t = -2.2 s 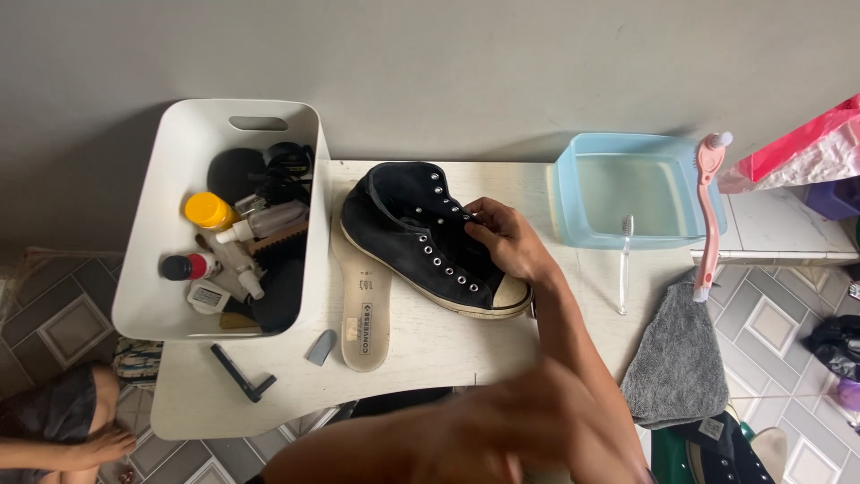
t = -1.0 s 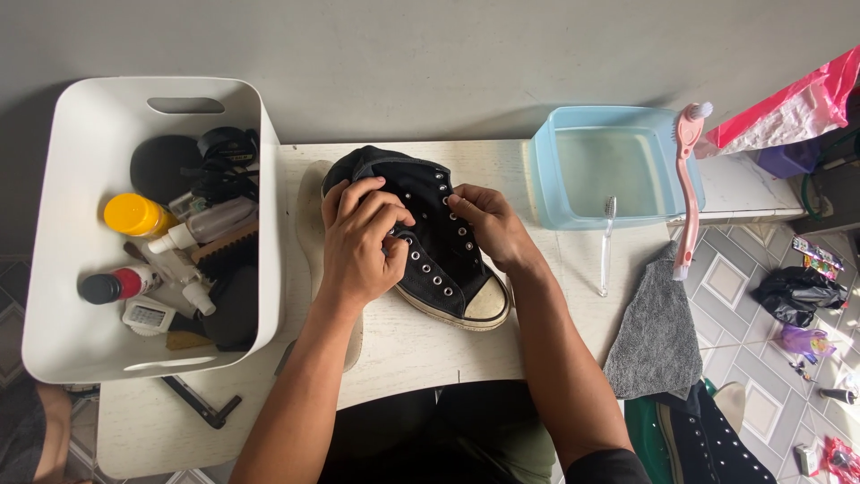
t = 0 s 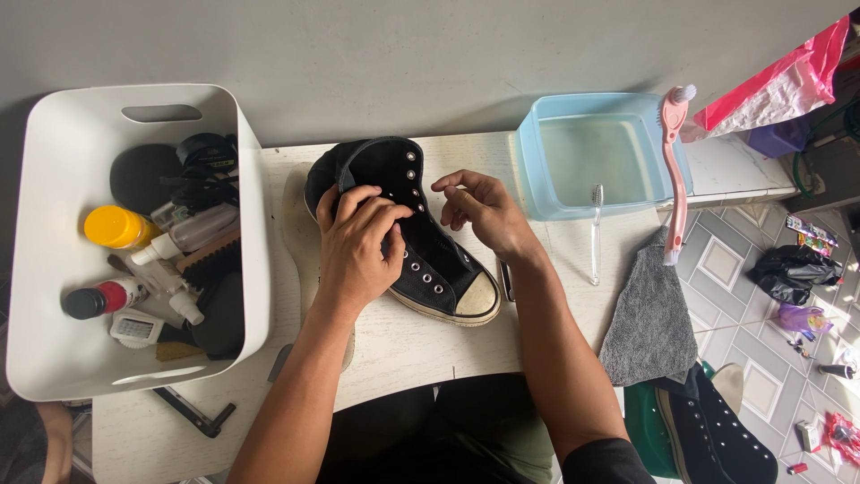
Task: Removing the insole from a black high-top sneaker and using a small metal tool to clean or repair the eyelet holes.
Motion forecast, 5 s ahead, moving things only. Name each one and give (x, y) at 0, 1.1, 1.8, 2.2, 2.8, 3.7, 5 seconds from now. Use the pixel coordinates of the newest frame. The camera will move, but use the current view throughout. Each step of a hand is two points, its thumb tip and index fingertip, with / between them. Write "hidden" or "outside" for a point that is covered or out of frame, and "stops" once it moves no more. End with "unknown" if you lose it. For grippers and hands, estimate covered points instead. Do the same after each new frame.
small metal thread snips: (507, 280) (507, 280) (511, 254) (479, 204) (455, 216) stops
left hand: (396, 227)/(410, 214) (394, 216)/(384, 198) (397, 213)/(382, 207) (417, 217)/(425, 193) (422, 209)/(426, 176) stops
right hand: (448, 189)/(434, 188) (487, 241)/(499, 217) (510, 267)/(516, 250) (479, 211)/(471, 199) (450, 226)/(445, 210) (439, 230)/(437, 215) (438, 227)/(437, 215)

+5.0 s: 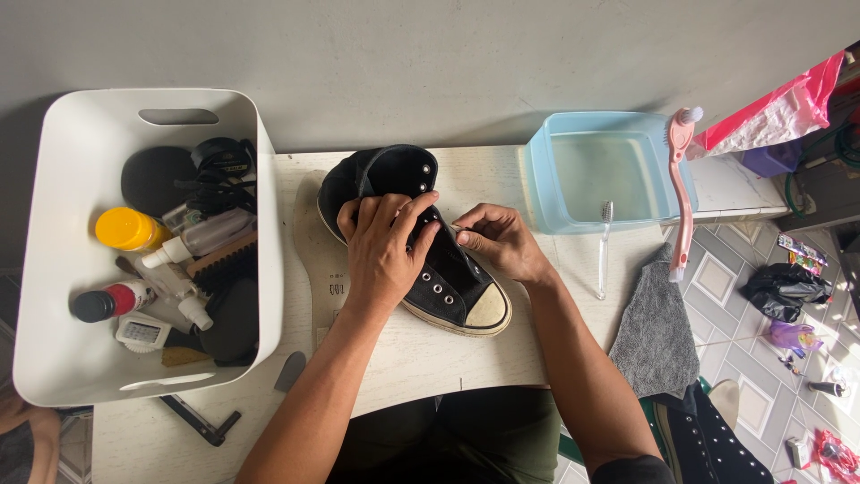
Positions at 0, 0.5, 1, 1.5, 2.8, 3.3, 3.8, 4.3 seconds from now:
small metal thread snips: (465, 231) (474, 219) (486, 210) (483, 210) (487, 212) (476, 210) stops
left hand: (439, 222)/(438, 192) (438, 223)/(439, 196) (461, 250)/(464, 244) (463, 248)/(465, 249) (441, 231)/(436, 239) (431, 224)/(437, 218) (420, 218)/(422, 193) (409, 219)/(403, 180)
right hand: (451, 239)/(450, 226) (463, 232)/(464, 214) (472, 219)/(477, 199) (469, 220)/(474, 199) (473, 223)/(473, 208) (486, 207)/(463, 216) stops

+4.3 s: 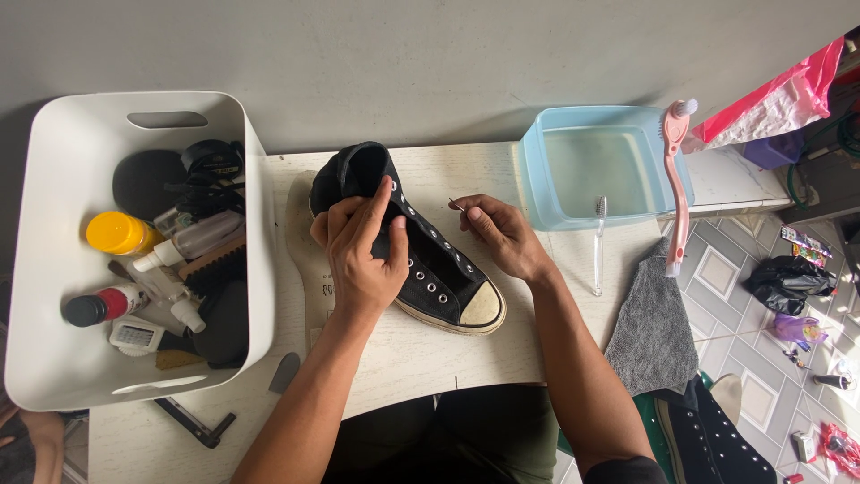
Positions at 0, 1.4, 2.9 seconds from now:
left hand: (397, 218)/(389, 180) (391, 223)/(378, 231) (351, 210)/(354, 225)

